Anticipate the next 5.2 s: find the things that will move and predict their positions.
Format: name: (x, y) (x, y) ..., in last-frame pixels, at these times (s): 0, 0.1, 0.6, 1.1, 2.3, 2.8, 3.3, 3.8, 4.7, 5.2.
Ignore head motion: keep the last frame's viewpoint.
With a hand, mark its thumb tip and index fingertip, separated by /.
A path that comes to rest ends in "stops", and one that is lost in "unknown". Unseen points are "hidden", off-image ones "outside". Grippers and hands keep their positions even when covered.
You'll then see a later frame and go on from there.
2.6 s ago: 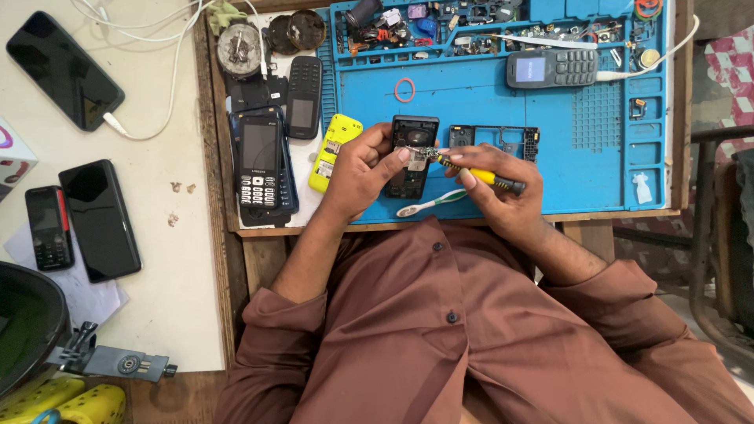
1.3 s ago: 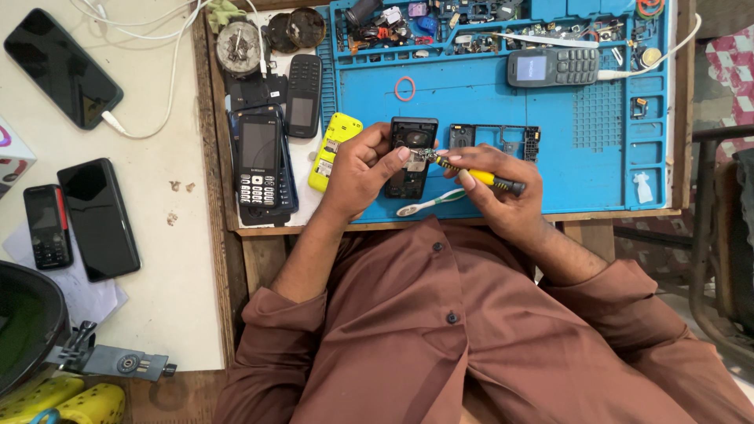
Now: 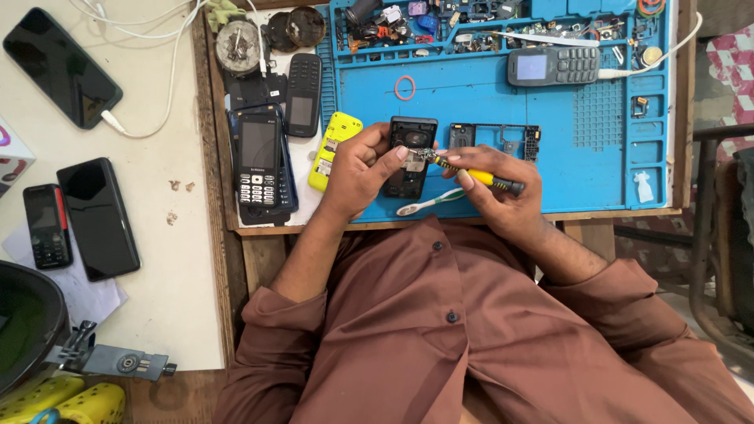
yellow and black screwdriver: (470, 172) (470, 172) (470, 172) (474, 168) (473, 171) (472, 171) (472, 171) (474, 168) (458, 169) (451, 177)
left hand: (403, 149)/(412, 133) (403, 149)/(411, 133) (402, 149)/(408, 132) (403, 149)/(414, 130) (407, 152)/(414, 134) (406, 152)/(413, 134) (406, 152)/(411, 135) (403, 150)/(412, 126) (399, 150)/(399, 104) (402, 146)/(400, 97)
right hand: (462, 176)/(453, 161) (462, 176)/(453, 162) (462, 175)/(453, 161) (470, 171)/(459, 156) (466, 174)/(455, 160) (466, 175)/(455, 161) (465, 174)/(454, 160) (468, 171)/(459, 157) (450, 172)/(445, 155) (444, 184)/(435, 169)

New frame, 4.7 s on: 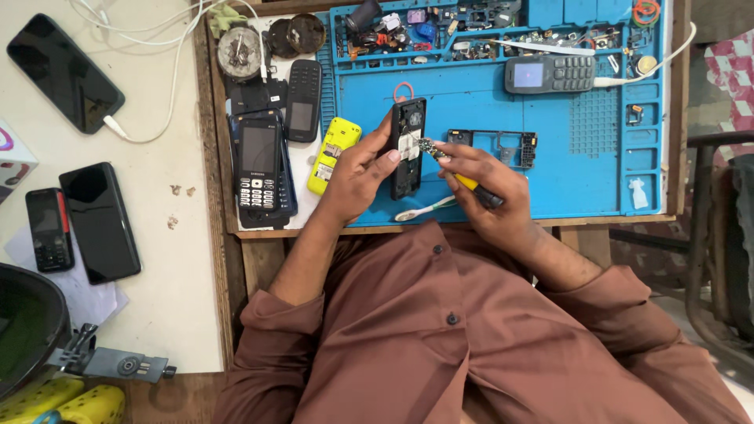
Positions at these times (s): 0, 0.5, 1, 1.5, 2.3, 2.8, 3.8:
opened black keypad phone: (408, 148) (408, 148) (403, 153) (407, 154) (412, 155) (412, 156) (411, 164)
yellow and black screwdriver: (457, 173) (449, 181) (445, 177) (446, 182) (448, 184) stops
right hand: (449, 177)/(443, 160) (443, 188)/(434, 174) (445, 192)/(432, 175) (439, 191)/(432, 175) (442, 192)/(433, 176) (448, 193)/(433, 183) (443, 191)/(439, 165)

